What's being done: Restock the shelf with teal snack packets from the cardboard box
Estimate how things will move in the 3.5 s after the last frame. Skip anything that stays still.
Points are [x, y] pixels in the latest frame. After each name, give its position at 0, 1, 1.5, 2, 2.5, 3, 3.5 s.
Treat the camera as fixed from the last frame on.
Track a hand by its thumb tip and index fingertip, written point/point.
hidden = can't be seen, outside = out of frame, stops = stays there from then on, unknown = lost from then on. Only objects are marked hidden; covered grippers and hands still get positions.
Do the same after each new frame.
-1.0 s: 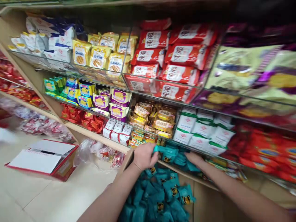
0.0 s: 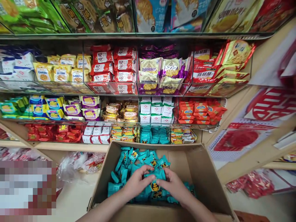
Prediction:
teal snack packet: [156, 181] [134, 173] [121, 141] [122, 142] [123, 140] [137, 156] [156, 173]
teal snack packet: hidden hidden hidden hidden [160, 137] [171, 151] [165, 168]
left hand: [155, 177]/[155, 169] [133, 176]/[135, 171] [118, 141]/[120, 138] [120, 142]/[121, 140] [120, 140]/[121, 137] [135, 156]/[139, 153] [161, 177]/[161, 176]
right hand: [156, 179]/[158, 176] [161, 148]/[162, 151] [156, 137]/[157, 137] unknown

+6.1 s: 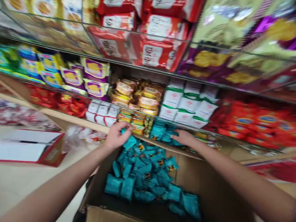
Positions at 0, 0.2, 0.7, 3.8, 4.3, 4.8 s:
teal snack packet: [128, 139] [136, 144] [207, 214] hidden hidden hidden
left hand: [133, 130]/[133, 133] [141, 134]/[139, 135] [219, 206]/[202, 185] unknown
right hand: [170, 134]/[172, 132] [202, 168]/[199, 162] [216, 219]/[203, 206] [254, 208]/[264, 183] unknown

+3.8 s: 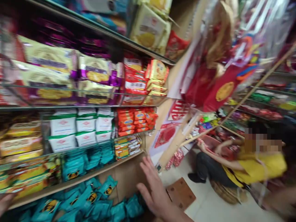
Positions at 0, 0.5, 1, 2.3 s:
right hand: [139, 185]/[139, 163] [192, 201]/[197, 183] [191, 201]/[196, 184] [113, 219]/[115, 207]

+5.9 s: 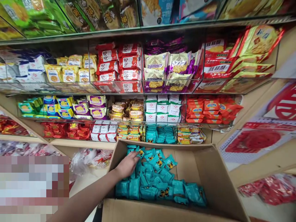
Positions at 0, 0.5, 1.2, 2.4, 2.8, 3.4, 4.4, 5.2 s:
teal snack packet: hidden hidden hidden hidden hidden hidden [139, 157] [168, 176]
left hand: [135, 163]/[141, 160] [139, 154]/[141, 156] [171, 175]/[163, 168] [133, 140]/[129, 142] [133, 140]/[130, 143] [133, 140]/[129, 142] [139, 164]/[140, 152] [164, 169]/[161, 158]

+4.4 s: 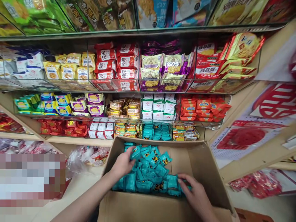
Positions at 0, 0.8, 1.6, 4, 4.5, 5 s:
teal snack packet: [135, 153] [161, 169] [166, 146] hidden hidden hidden
left hand: [134, 159]/[136, 148] [157, 162]/[155, 153] [133, 151]/[136, 144] [124, 140]/[123, 140] [124, 137]/[123, 137] [123, 138]/[123, 136]
right hand: [178, 180]/[176, 177] [172, 175]/[172, 164] [168, 150]/[167, 146] unknown

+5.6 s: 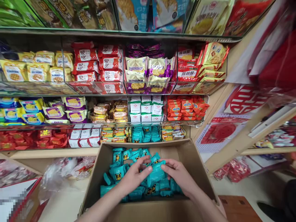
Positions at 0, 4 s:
left hand: [149, 166]/[150, 157] [143, 171]/[148, 163]
right hand: [162, 163]/[158, 160] [177, 169]/[177, 168]

